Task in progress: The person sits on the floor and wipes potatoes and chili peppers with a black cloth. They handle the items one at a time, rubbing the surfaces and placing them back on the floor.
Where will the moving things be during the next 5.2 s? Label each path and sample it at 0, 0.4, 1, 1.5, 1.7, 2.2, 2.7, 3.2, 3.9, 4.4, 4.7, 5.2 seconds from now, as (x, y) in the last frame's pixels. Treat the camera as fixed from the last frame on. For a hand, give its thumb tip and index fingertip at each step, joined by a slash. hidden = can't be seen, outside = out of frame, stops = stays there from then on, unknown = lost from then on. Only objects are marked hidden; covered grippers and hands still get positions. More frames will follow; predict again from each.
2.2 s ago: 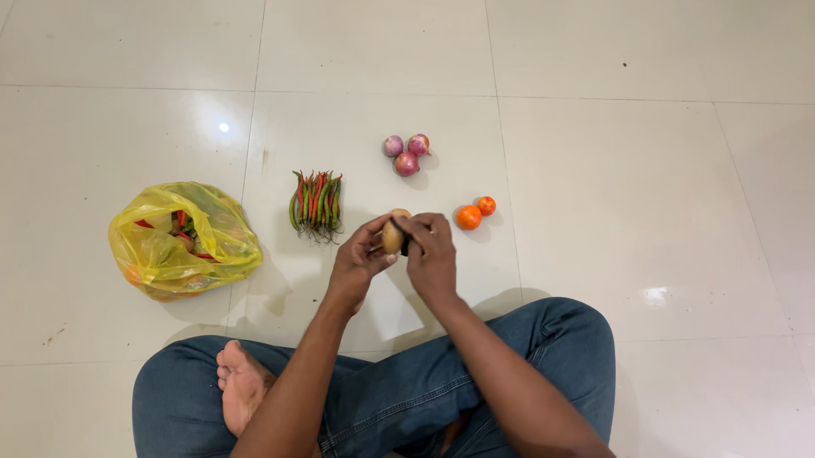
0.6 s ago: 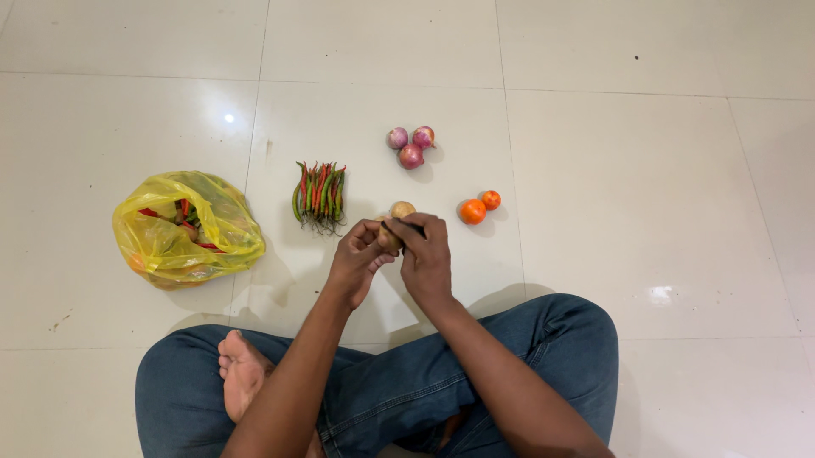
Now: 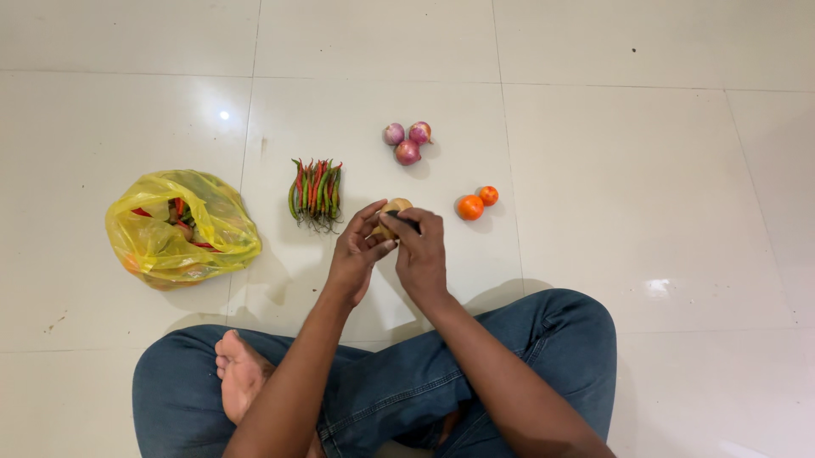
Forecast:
light brown potato: (387, 223) (383, 222) (385, 220) (382, 222) (386, 227) (382, 219) (394, 230) (378, 217) (374, 213) (369, 215) (381, 229) (381, 229)
black cloth: (404, 221) (397, 236) (399, 222) (395, 236) (403, 220) (388, 220) (409, 229) (385, 230) (394, 236) (384, 226) (403, 219) (400, 221)
left hand: (392, 244)/(384, 203) (389, 233)/(382, 207) (387, 233)/(380, 207) (383, 230)/(380, 206) (389, 236)/(388, 209) (385, 236)/(379, 207) (392, 250)/(390, 208) (377, 236)/(371, 206) (373, 230)/(369, 198) (361, 218)/(366, 208) (377, 231)/(381, 218) (371, 225)/(380, 223)
right hand: (404, 237)/(387, 217) (406, 233)/(389, 212) (402, 241)/(384, 218) (401, 233)/(380, 218) (404, 234)/(386, 216) (398, 238)/(378, 222) (422, 223)/(399, 206) (390, 247)/(369, 228) (398, 239)/(384, 212) (387, 242)/(371, 220) (398, 233)/(384, 210) (397, 235)/(381, 213)

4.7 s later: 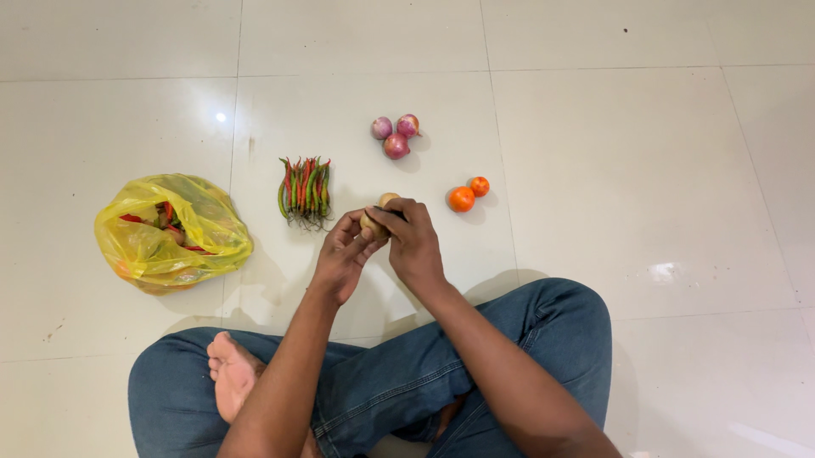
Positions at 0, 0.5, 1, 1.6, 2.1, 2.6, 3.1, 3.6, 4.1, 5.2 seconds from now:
black cloth: (392, 215) (389, 217) (382, 218) (385, 233) (395, 229) (396, 230) (390, 214) (391, 213) (394, 220) (389, 221)
left hand: (367, 228)/(371, 214) (361, 222)/(371, 219) (359, 221)/(370, 222) (363, 224)/(361, 198) (376, 235)/(370, 204) (382, 241)/(377, 207) (378, 238)/(369, 201) (378, 238)/(374, 209) (378, 236)/(377, 209) (367, 227)/(365, 204)
right hand: (388, 229)/(371, 207) (387, 231)/(369, 210) (384, 236)/(364, 215) (390, 230)/(372, 209) (402, 225)/(384, 201) (405, 222)/(382, 202) (390, 229)/(372, 209) (388, 225)/(371, 209) (395, 223)/(376, 206) (388, 228)/(370, 208)

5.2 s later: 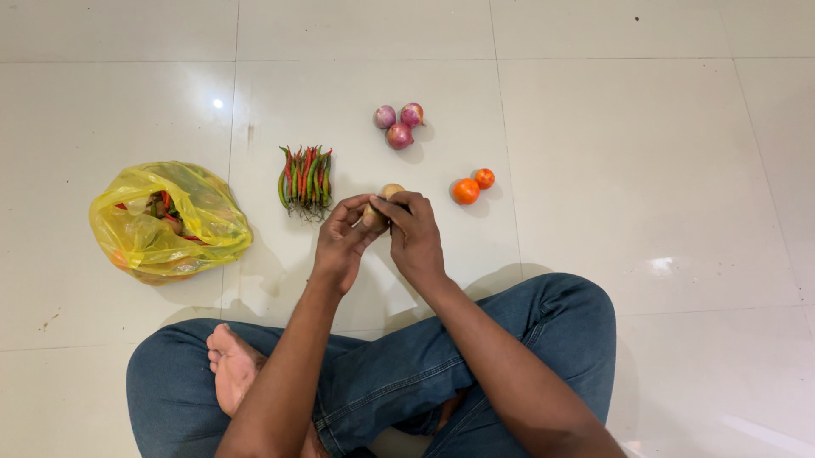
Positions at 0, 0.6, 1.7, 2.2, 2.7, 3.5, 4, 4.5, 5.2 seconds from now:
light brown potato: (373, 215) (378, 216) (375, 210) (370, 213) (386, 222) (389, 220) (391, 226) (380, 214) (376, 215)
black cloth: (393, 214) (396, 221) (388, 219) (385, 224) (399, 229) (402, 227) (407, 230) (394, 232) (396, 205)
left hand: (372, 219)/(369, 196) (380, 231)/(377, 198) (373, 217)/(373, 200) (362, 212)/(365, 207) (387, 236)/(382, 202) (392, 238)/(384, 204) (399, 252)/(380, 200) (389, 237)/(364, 191) (391, 230)/(373, 197)
right hand: (392, 221)/(374, 199) (404, 214)/(384, 196) (394, 235)/(376, 213) (390, 232)/(371, 211) (407, 220)/(385, 203) (410, 218)/(389, 202) (414, 217)/(393, 203) (403, 223)/(383, 201) (398, 225)/(381, 196)

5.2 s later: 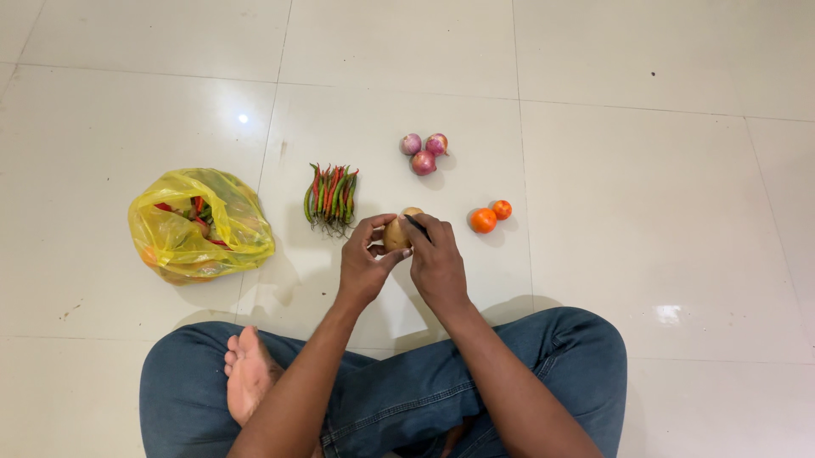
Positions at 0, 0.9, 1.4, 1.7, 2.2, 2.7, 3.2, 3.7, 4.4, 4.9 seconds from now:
black cloth: (416, 228) (411, 230) (411, 229) (414, 246) (412, 247) (415, 247) (417, 246) (415, 245) (411, 242) (418, 243)
left hand: (409, 251)/(395, 218) (401, 243)/(396, 214) (402, 247)/(396, 219) (404, 253)/(401, 217) (405, 253)/(399, 218) (408, 256)/(401, 219) (409, 256)/(400, 220) (403, 247)/(397, 220) (393, 239)/(390, 215) (405, 261)/(397, 219)
right hand: (416, 247)/(404, 218) (410, 246)/(398, 224) (410, 243)/(398, 223) (423, 236)/(406, 216) (421, 235)/(406, 216) (426, 237)/(407, 216) (425, 236)/(408, 216) (422, 236)/(407, 215) (418, 236)/(404, 215) (424, 233)/(405, 216)

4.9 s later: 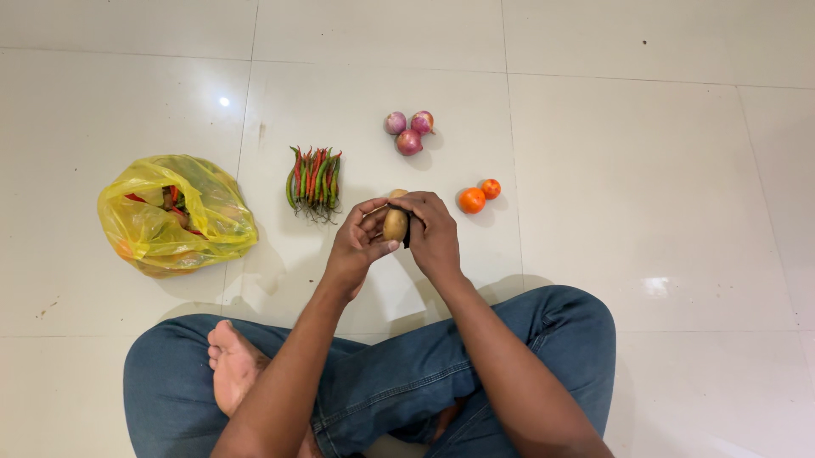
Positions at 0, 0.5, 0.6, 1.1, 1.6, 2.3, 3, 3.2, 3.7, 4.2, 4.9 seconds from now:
light brown potato: (395, 225) (391, 222) (390, 224) (394, 231) (385, 208) (398, 222) (372, 211) (381, 212) (386, 210) (390, 223) (380, 213)
left hand: (396, 246)/(386, 204) (396, 237)/(387, 204) (396, 235)/(388, 204) (398, 248)/(395, 219) (370, 215)/(375, 200) (382, 226)/(392, 205) (363, 208)/(366, 198) (370, 217)/(379, 194) (378, 224)/(382, 195) (385, 227)/(390, 208) (373, 214)/(378, 195)
right hand: (415, 217)/(394, 200) (413, 219)/(393, 201) (412, 222)/(392, 203) (410, 225)/(391, 210) (402, 231)/(385, 210) (417, 217)/(399, 197) (405, 224)/(390, 203) (404, 224)/(387, 206) (398, 233)/(383, 211) (413, 226)/(398, 201) (412, 221)/(396, 200)

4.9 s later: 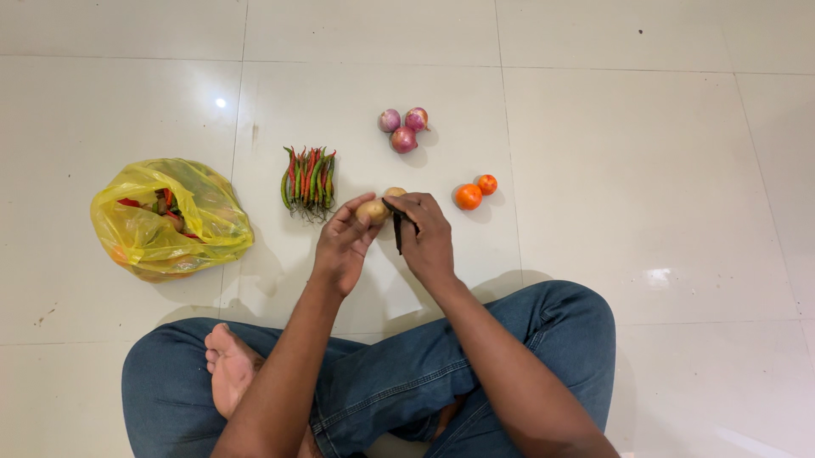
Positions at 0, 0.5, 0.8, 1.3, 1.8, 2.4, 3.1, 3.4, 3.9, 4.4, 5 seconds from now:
light brown potato: (372, 212) (385, 220) (370, 212) (378, 224) (380, 218) (373, 213) (371, 198) (370, 191) stops
black cloth: (399, 226) (404, 229) (383, 222) (390, 218) (399, 227) (409, 225) (443, 203) (447, 203) (439, 207) (421, 217) (403, 233)
left hand: (366, 214)/(372, 194) (377, 234)/(380, 197) (370, 223)/(369, 189) (386, 242)/(382, 206) (384, 240)/(377, 204) (378, 236)/(363, 193) (379, 205)/(371, 180) (374, 194)/(373, 170) (292, 171)/(287, 161) (165, 233)/(159, 208) (193, 213)/(181, 191)
right hand: (406, 219)/(389, 199) (407, 216)/(390, 197) (387, 235)/(369, 217) (391, 234)/(377, 216) (407, 217)/(391, 200) (419, 214)/(399, 198) (453, 190)/(437, 175) (456, 191)/(441, 175) (449, 194)/(434, 181) (426, 205)/(411, 197) (407, 221)/(388, 210)

